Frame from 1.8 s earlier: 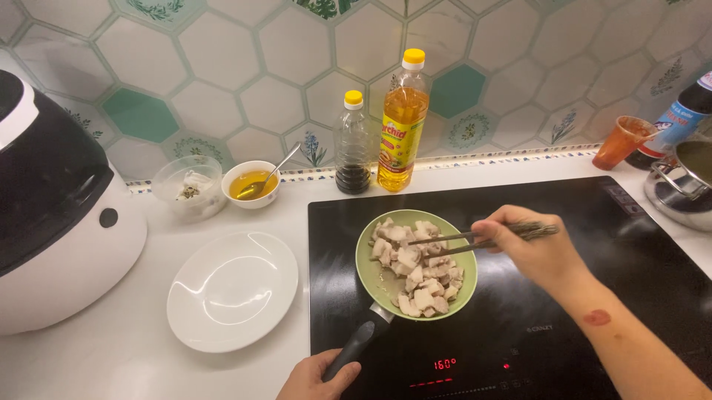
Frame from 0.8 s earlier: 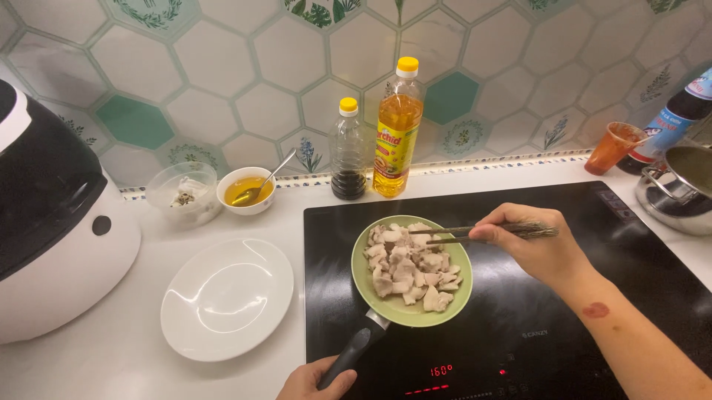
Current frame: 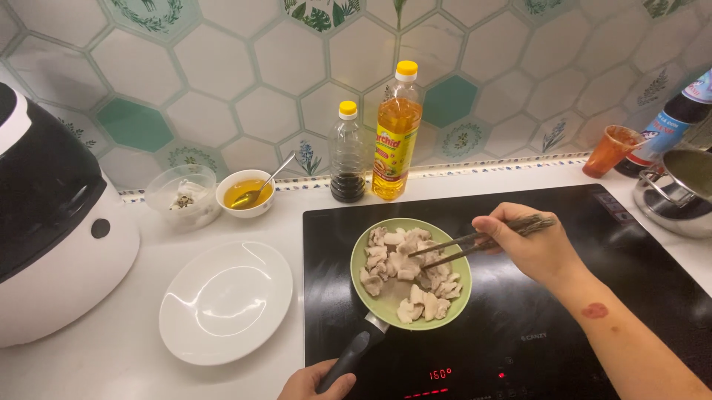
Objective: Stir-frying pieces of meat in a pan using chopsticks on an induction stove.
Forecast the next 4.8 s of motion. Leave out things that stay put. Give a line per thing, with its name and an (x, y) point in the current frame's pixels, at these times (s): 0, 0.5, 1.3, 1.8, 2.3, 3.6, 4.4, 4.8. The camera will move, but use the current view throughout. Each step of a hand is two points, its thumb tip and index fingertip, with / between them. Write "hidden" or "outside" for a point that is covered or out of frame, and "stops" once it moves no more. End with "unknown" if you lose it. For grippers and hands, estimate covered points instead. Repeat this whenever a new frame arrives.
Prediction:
pair of dark wooden chopsticks: (481, 240) (465, 247) (451, 246) (463, 249) (480, 229) (469, 257) (449, 247) (456, 247)
right hand: (481, 220)/(479, 231) (462, 224)/(460, 240) (449, 228)/(445, 240) (464, 225)/(457, 237) (479, 208)/(474, 219) (465, 242)/(460, 249) (446, 241)/(445, 245) (453, 236)/(449, 241)

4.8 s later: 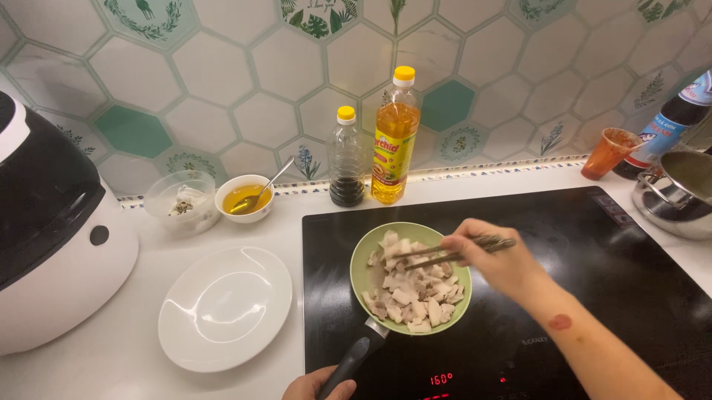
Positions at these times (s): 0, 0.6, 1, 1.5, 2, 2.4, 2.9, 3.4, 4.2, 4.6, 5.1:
pair of dark wooden chopsticks: (454, 251) (491, 244) (499, 252) (473, 282) (476, 259) (466, 292) (487, 247) (461, 254) (453, 238) (471, 228) (442, 275)
pile of pale meat pieces: (413, 283) (407, 287) (406, 288) (398, 284) (408, 276) (406, 276) (409, 273) (407, 277) (411, 280) (411, 282) (410, 289)
left hand: (348, 384)/(345, 373) (348, 386)/(346, 373) (348, 386)/(345, 371) (348, 385)/(347, 370) (350, 386)/(348, 371) (350, 385)/(350, 377) (349, 386)/(347, 376) (349, 383)/(346, 374) (348, 385)/(347, 355) stops
right hand: (451, 241)/(447, 246) (482, 222)/(484, 236) (485, 228)/(496, 249) (473, 269)/(470, 272) (473, 255)/(472, 257) (460, 294)/(459, 288) (486, 235)/(485, 238) (456, 245)/(463, 252) (451, 219)/(446, 226) (470, 212)/(467, 221) (439, 262)/(440, 270)

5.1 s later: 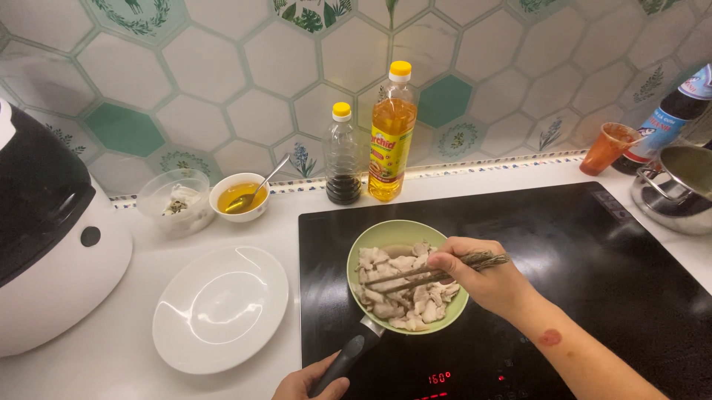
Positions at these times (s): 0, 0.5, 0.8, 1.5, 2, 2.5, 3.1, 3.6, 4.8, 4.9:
pair of dark wooden chopsticks: (438, 272) (468, 249) (483, 255) (481, 251) (484, 258) (476, 243) (439, 282) (416, 269) (473, 222) (457, 245)
pile of pale meat pieces: (406, 287) (404, 284) (400, 283) (400, 282) (395, 280) (400, 271) (398, 273) (405, 278) (408, 280) (408, 283)
right hand: (435, 260)/(436, 267) (459, 237)/(463, 245) (470, 230)/(476, 246) (476, 225)/(473, 241) (487, 228)/(481, 245) (472, 241)/(472, 242) (439, 279)/(441, 279) (413, 266)/(411, 266) (468, 211)/(466, 215) (450, 230)/(453, 238)

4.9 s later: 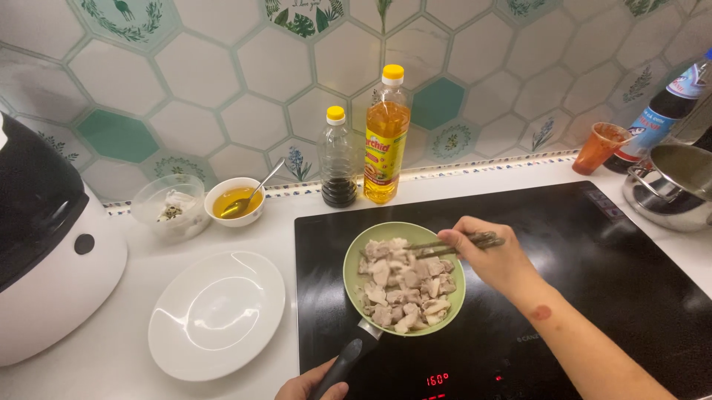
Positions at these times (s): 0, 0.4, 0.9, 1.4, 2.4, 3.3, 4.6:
pair of dark wooden chopsticks: (454, 246) (463, 247) (462, 259) (449, 261) (453, 234) (459, 238) (471, 252)
pile of pale meat pieces: (406, 284) (399, 286) (391, 287) (399, 284) (409, 284) (409, 278) (401, 281)
right hand: (447, 231)/(450, 238) (452, 228)/(459, 239) (454, 226)/(458, 252) (445, 249)/(441, 255) (449, 222)/(442, 226) (453, 229)/(451, 234) (466, 243)/(463, 251)

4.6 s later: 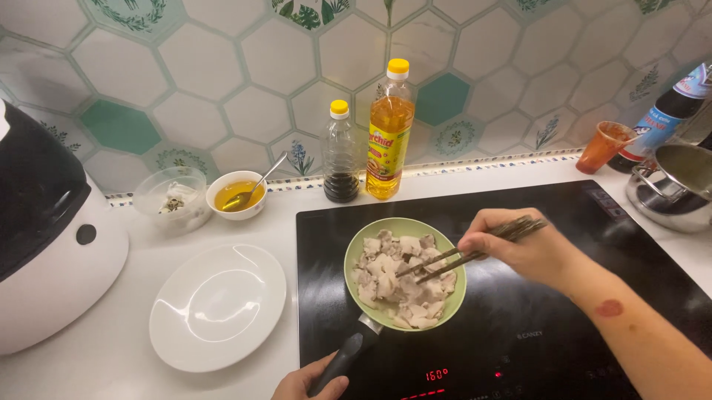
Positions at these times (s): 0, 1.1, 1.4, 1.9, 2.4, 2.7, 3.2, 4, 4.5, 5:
pair of dark wooden chopsticks: (473, 249) (462, 281) (487, 229) (460, 281) (458, 226) (451, 224) (436, 223) (461, 234) (446, 275) (465, 251)
right hand: (468, 240)/(465, 248) (453, 281)/(449, 279) (482, 223)/(478, 226) (459, 253)/(455, 269) (454, 219)/(452, 222) (441, 210)/(438, 219) (429, 217)/(430, 221) (456, 219)/(450, 226) (441, 259)/(436, 268) (459, 245)/(459, 249)

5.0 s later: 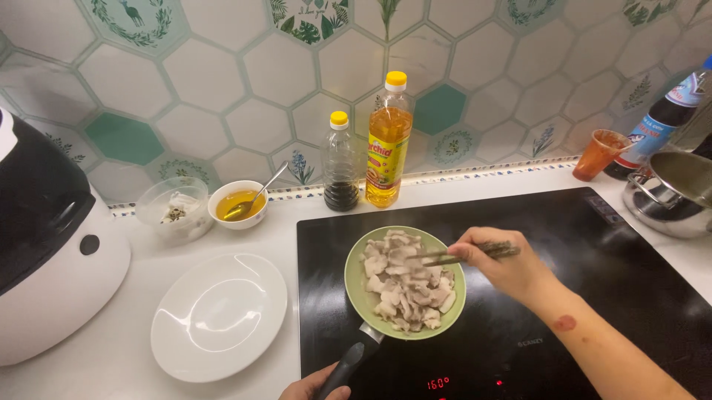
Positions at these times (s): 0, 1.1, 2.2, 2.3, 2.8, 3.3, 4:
pair of dark wooden chopsticks: (463, 256) (464, 257) (412, 267) (428, 247) (432, 246) (440, 238) (460, 254)
left hand: (346, 388)/(343, 362) (331, 361)/(323, 337) stops
right hand: (456, 249)/(457, 253) (463, 243)/(458, 253) (404, 255)/(407, 264) (420, 235)/(419, 245) (428, 231)/(425, 241) (435, 229)/(431, 234) (459, 235)/(452, 245)

